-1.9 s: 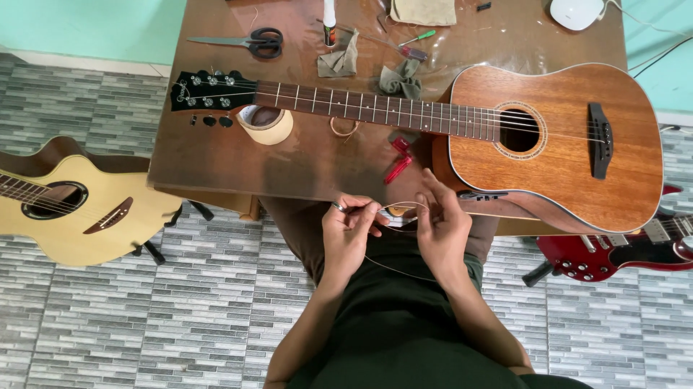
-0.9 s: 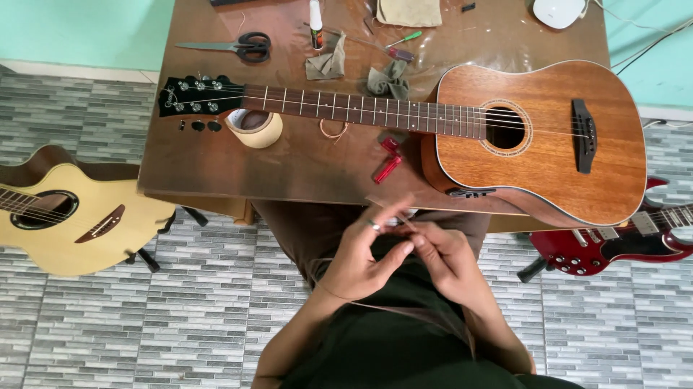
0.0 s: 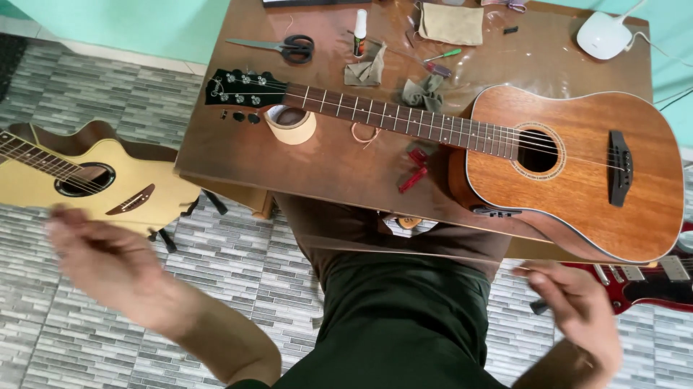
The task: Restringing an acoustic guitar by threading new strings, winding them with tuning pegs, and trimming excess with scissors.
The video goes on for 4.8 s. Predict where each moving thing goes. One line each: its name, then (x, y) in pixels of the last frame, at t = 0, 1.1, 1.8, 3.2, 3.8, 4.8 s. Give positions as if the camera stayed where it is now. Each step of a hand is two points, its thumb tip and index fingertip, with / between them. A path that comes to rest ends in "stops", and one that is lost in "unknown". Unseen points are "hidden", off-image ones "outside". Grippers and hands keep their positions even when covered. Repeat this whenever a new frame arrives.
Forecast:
bronze guitar string: (314, 238) (369, 183) (405, 178) (369, 172) (391, 181) (396, 166)
small black bridge pin: hidden hidden hidden hidden (538, 43) (634, 174)
left hand: (51, 235)/(53, 217) (125, 177)/(129, 171) (231, 168)/(230, 167) (209, 175)/(209, 173) (220, 170)/(217, 169) (200, 144)/(198, 146)
right hand: (531, 279)/(514, 268) (651, 195)/(647, 189) (642, 191)/(637, 178) (511, 32)/(499, 34) (546, 34)/(539, 37) (645, 178)/(648, 172)

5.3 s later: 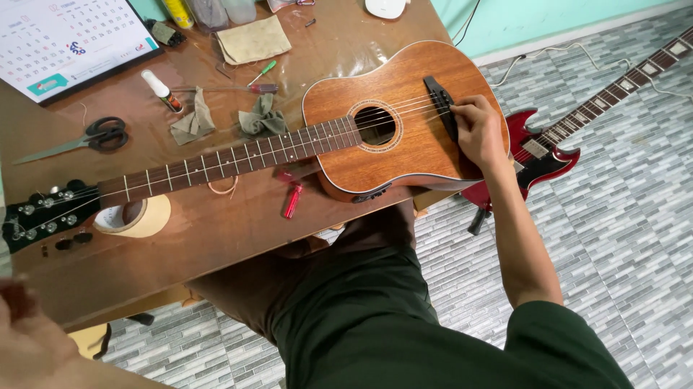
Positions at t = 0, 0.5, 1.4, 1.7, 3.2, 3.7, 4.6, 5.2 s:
bronze guitar string: (254, 199) (260, 152) (221, 175) (234, 170) (248, 166) (256, 160) (243, 166) (239, 173)
left hand: outside/(1, 282) (38, 213)/(48, 211) (7, 236)/(9, 226) (46, 235)/(40, 225) (58, 229)/(54, 231) (49, 226)/(48, 231) (43, 225)/(48, 240) (48, 231)/(46, 234)
right hand: (457, 114)/(451, 109) (468, 113)/(454, 90) (40, 212)/(34, 216) (53, 208)/(58, 217) (454, 111)/(459, 110) (459, 108)/(462, 107) (297, 158)/(300, 152) (283, 159)/(288, 160)

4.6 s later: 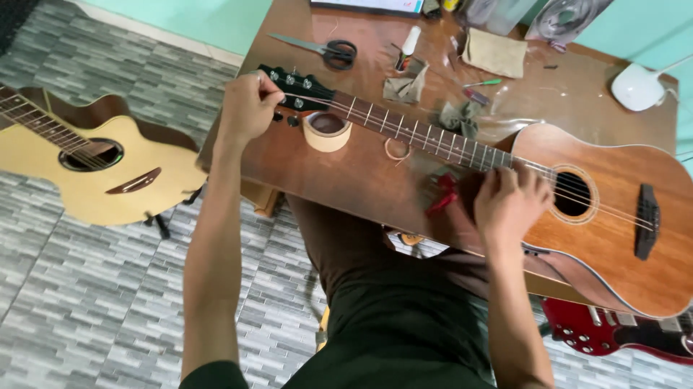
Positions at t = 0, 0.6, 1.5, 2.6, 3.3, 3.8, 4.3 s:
bronze guitar string: (449, 149) (432, 151) (420, 144) (436, 158) (439, 160) (433, 158) (431, 155)
left hand: (279, 91)/(275, 104) (270, 97)/(267, 98) (271, 103)/(268, 114) (267, 102)/(274, 97) (274, 104)/(279, 102) (275, 106)/(281, 103) (282, 104)/(277, 103)
right hand: (493, 172)/(499, 169) (485, 166)/(488, 170) (440, 153)/(443, 151) (293, 98)/(288, 104) (297, 97)/(293, 108) (296, 97)/(289, 101) (301, 93)/(291, 96)

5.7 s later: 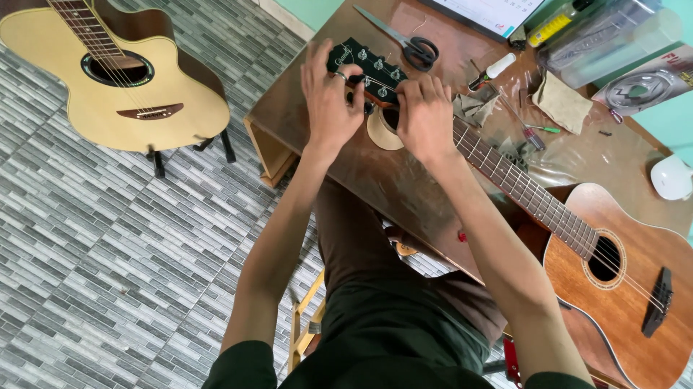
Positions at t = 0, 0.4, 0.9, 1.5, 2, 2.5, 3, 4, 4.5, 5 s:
bronze guitar string: (504, 182) (502, 181) (502, 182) (506, 185) (509, 184) (510, 183) (512, 187) (516, 189) stops
right hand: (406, 92)/(402, 94) (410, 94)/(401, 94) (404, 91)/(402, 93) (405, 91)/(401, 97) (404, 89)/(402, 91) (403, 89)/(400, 92) (400, 95)/(398, 97) (390, 97)/(392, 90) (391, 90)/(395, 98) (401, 92)/(397, 95)

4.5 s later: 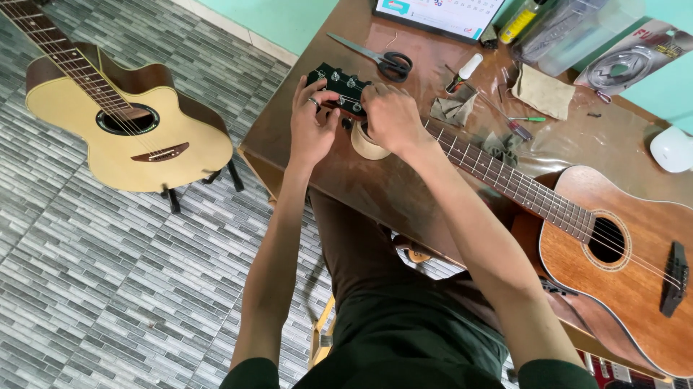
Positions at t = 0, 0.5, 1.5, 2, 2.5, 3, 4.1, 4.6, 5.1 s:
bronze guitar string: (498, 182) (501, 181) (510, 227) (490, 241) (487, 240) hidden (489, 270) stops
small green-handled screwdriver: (532, 119) (532, 119) (532, 119) (532, 119) (532, 119) hidden outside outside outside
left hand: (337, 109)/(336, 97) (341, 106)/(336, 95) (374, 158)/(376, 159) (321, 183)/(323, 177) (343, 175)/(347, 175) (353, 171)/(355, 174) (360, 176)/(365, 180) stops
right hand: (367, 103)/(372, 109) (376, 104)/(373, 107) (403, 173)/(395, 169) (481, 252)/(484, 244) (592, 200)/(591, 207) (535, 123)/(525, 123) outside outside outside

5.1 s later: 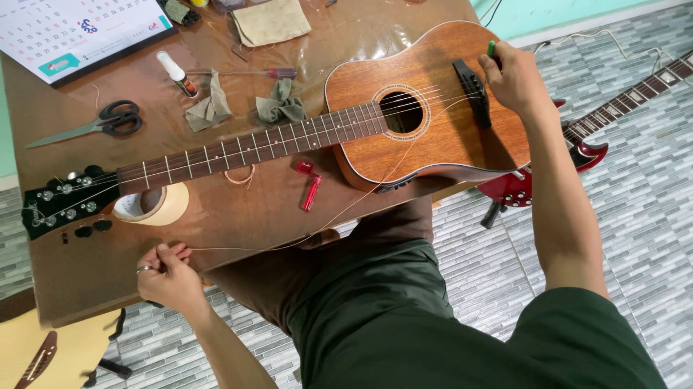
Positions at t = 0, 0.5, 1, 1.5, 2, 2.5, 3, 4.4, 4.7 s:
bronze guitar string: (349, 207) (348, 208) (346, 214) (349, 212) (348, 216) (347, 215) (344, 212) (275, 172) (276, 173)
small green-handled screwdriver: (491, 52) (485, 52) (501, 42) (495, 89) (499, 89) (490, 102) (485, 97) (395, 64) (352, 30)
left hand: (162, 247)/(169, 246) (162, 248)/(169, 247) (159, 250)/(166, 251) (162, 250)/(166, 249) (161, 251)/(166, 250) (161, 250)/(166, 250) (149, 255)/(152, 252) (55, 219)/(58, 216) (53, 222)/(56, 219)
right hand: (483, 56)/(495, 72) (479, 56)/(493, 73) (504, 50)/(494, 57) (484, 100)/(487, 92) (492, 98)/(492, 92) (484, 105)/(485, 98) (481, 98)/(482, 93) (395, 74)/(395, 62) (372, 29)/(365, 34)

